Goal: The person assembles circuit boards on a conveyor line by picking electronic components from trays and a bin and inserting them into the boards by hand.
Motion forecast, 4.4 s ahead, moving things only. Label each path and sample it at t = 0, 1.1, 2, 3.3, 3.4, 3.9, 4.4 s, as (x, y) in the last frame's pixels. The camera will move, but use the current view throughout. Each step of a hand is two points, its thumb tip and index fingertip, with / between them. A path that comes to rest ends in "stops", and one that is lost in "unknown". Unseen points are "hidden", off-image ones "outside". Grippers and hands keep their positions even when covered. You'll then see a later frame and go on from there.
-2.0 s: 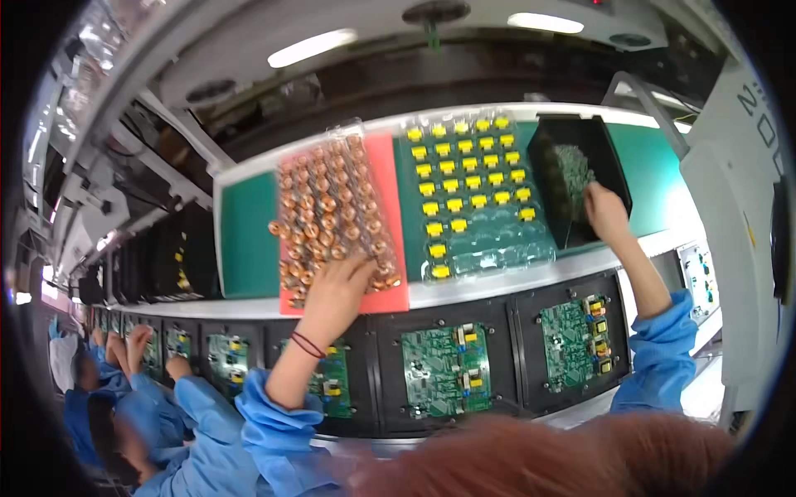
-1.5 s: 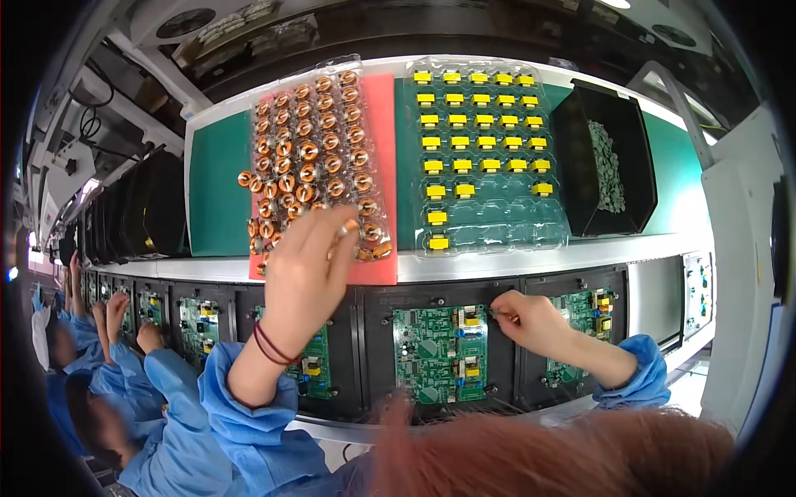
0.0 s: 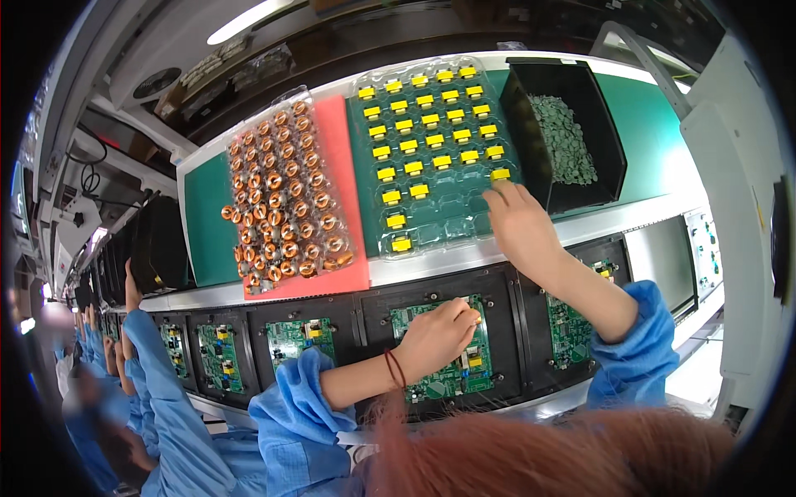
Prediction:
yellow transformer: (419, 190) (419, 190) (507, 260) (541, 331) stops
copper wire coil: (476, 318) (488, 312) (515, 309) stops
left hand: (473, 328)/(474, 320) (487, 324)/(486, 317) (317, 286)/(315, 265) (516, 369)/(520, 359) (518, 367)/(521, 358) (525, 363)/(530, 349) (482, 207)/(503, 192)
right hand: (494, 219)/(487, 198) (452, 220)/(458, 213) (508, 269)/(502, 244) (549, 174)/(550, 163) (544, 174)/(547, 164) (548, 171)/(544, 165) (560, 297)/(561, 292)

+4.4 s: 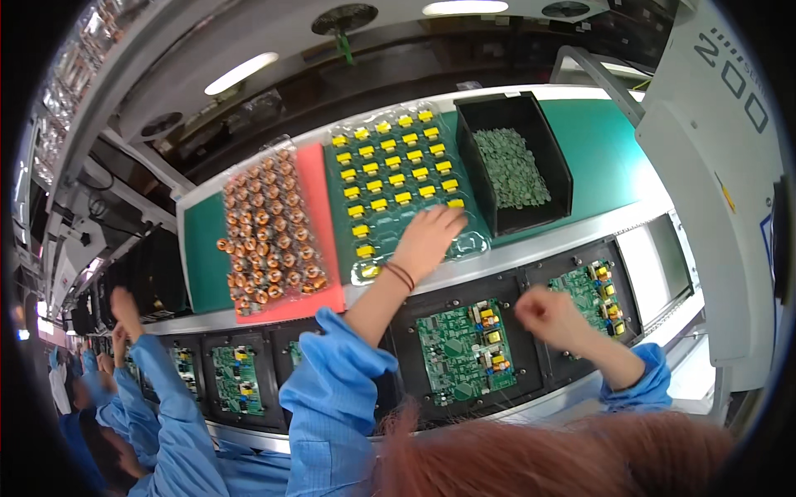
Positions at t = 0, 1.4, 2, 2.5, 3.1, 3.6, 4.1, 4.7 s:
yellow transformer: (455, 205) (527, 378) (550, 363) stops
small green disc component: (515, 309) (516, 347) (530, 317) hidden hidden hidden hidden hidden
left hand: (444, 235)/(462, 221) (509, 396)/(513, 376) (519, 385)/(523, 365) (362, 406)/(353, 395) (412, 468)/(390, 469) (409, 479)/(399, 468) (326, 469)/(318, 456) (314, 282)/(313, 271)
right hand: (521, 311)/(521, 306) (521, 354)/(520, 351) (538, 326)/(534, 318) (560, 360)/(553, 360) (463, 449)/(458, 448) (450, 442)/(442, 441) (567, 255)/(560, 243) (551, 192)/(545, 180)

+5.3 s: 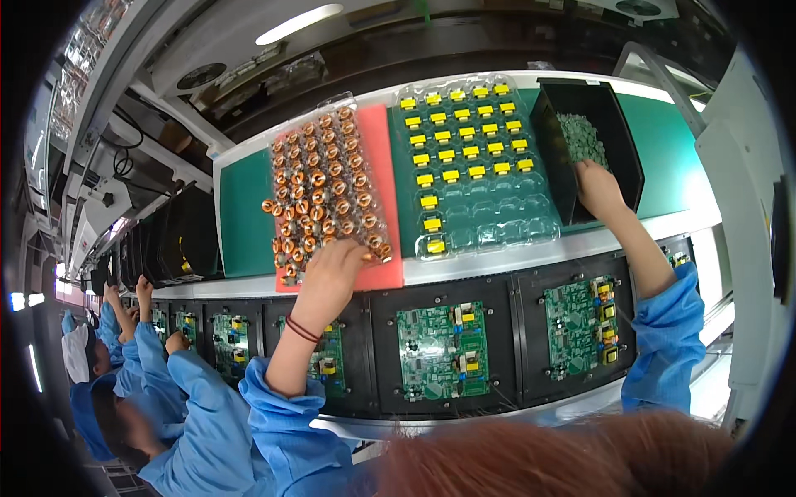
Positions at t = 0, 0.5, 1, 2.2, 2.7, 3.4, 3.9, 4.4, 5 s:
yellow transformer: (435, 246) (435, 246) (435, 246) (435, 246) (439, 246) (474, 292) (522, 332) (530, 328) (536, 331)
copper wire coil: (368, 255) (382, 293) (484, 323) (508, 317) stops
left hand: (355, 265)/(361, 248) (378, 298)/(389, 288) (479, 329)/(478, 321) (435, 254)/(442, 247) (428, 247)/(439, 238) (470, 306)/(475, 277) (512, 345)/(520, 323) (521, 340)/(522, 320) (528, 341)/(529, 321)
right hand: (581, 183)/(581, 176) (571, 176)/(569, 166) (575, 170)/(572, 165) (518, 310)/(516, 302) (520, 308)/(518, 298) (528, 316)/(523, 306) (533, 309)/(525, 294) (531, 273)/(529, 264) (485, 169)/(503, 168)

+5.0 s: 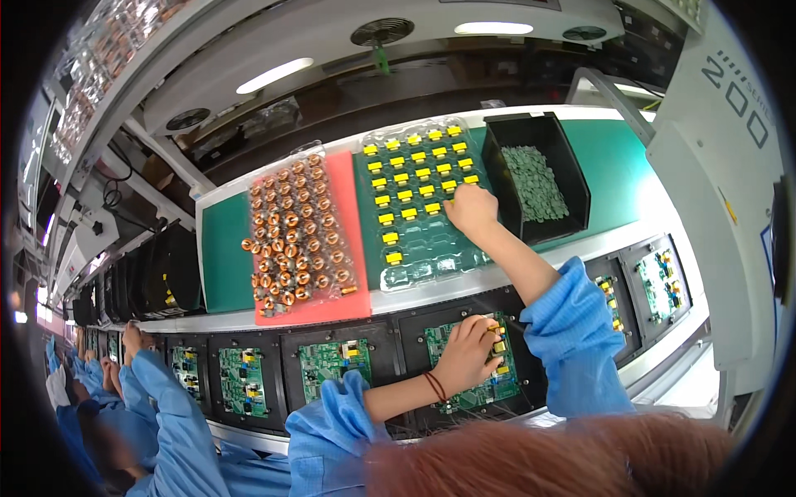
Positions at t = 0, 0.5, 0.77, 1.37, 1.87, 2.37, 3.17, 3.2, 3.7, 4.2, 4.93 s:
yellow transformer: (499, 347) (501, 347) (554, 327) stops
yellow transformer: (449, 186) (459, 194) (516, 303) hidden hidden (563, 371) stops
left hand: (496, 360)/(495, 341) (500, 361)/(502, 340) (460, 347)/(458, 326) (297, 300)/(296, 286) (322, 292)/(315, 277) (306, 315)/(248, 276) (256, 350)/(214, 330) (253, 351)/(212, 333) (235, 376)/(203, 364) (236, 392)/(210, 381) (306, 298)/(308, 273)
right hand: (443, 205)/(461, 202) (451, 201)/(465, 194) (518, 306)/(509, 285) (528, 390)/(524, 376) (542, 386)/(536, 372) (623, 333)/(680, 266) (631, 305)/(646, 245) (633, 304)/(647, 243) (654, 278)/(657, 230) (684, 258)/(680, 222) (631, 185)/(616, 158)

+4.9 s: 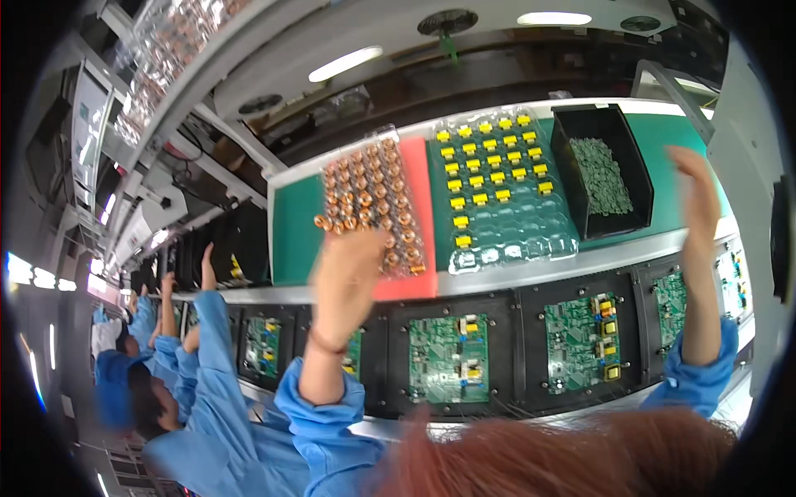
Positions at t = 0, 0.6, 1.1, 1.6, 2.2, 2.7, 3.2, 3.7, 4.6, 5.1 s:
copper wire coil: hidden hidden (393, 262) (396, 263) (643, 348) (644, 345) (653, 342) (653, 342) (653, 342) hidden
small green disc component: hidden hidden (582, 168) (639, 257) (652, 320) (646, 328) (640, 335) hidden hidden hidden
left hand: (374, 265)/(378, 242) (413, 268)/(420, 258) (391, 271)/(398, 254) (386, 270)/(389, 259) (626, 360)/(633, 351) (629, 352)/(631, 347) (628, 349)/(637, 332) (491, 297)/(494, 286) (407, 262)/(412, 248) (377, 244)/(382, 232)
right hand: (690, 178)/(676, 148) (590, 187)/(586, 181) (583, 171)/(589, 173) (648, 252)/(643, 248) (652, 329)/(655, 320) (647, 335)/(650, 330) (643, 342)/(645, 336) (645, 338)/(647, 336) (663, 305)/(662, 302) (596, 193)/(592, 172)

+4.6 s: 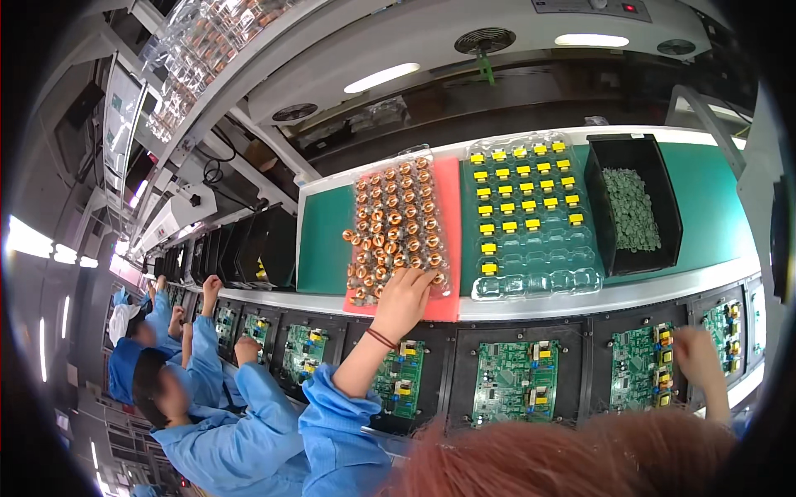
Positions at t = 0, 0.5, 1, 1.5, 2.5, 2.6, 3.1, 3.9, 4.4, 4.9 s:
yellow transformer: (532, 224) (532, 224) (532, 224) (532, 224) (532, 224) (532, 224) (532, 224) (532, 224) (537, 216) (604, 335)
copper wire coil: hidden hidden hidden (553, 350) (579, 349) stops
small green disc component: hidden hidden hidden (609, 204) (599, 314) (589, 339) (584, 344) hidden hidden hidden
left hand: (426, 289)/(433, 276) (398, 269)/(404, 258) (395, 262)/(395, 248) (539, 364)/(543, 353) (569, 366)/(572, 358) (569, 361)/(573, 351) (497, 296)/(500, 283) (418, 276)/(416, 252) (406, 289)/(408, 275) (394, 293)/(397, 278)
right hand: (676, 345)/(676, 342) (619, 228)/(616, 207) (618, 224)/(612, 215) (611, 210)/(614, 204) (604, 318)/(604, 310) (597, 343)/(594, 333) (594, 358)/(590, 349) (568, 313)/(570, 309) (529, 223)/(547, 224) (603, 349)/(605, 325)

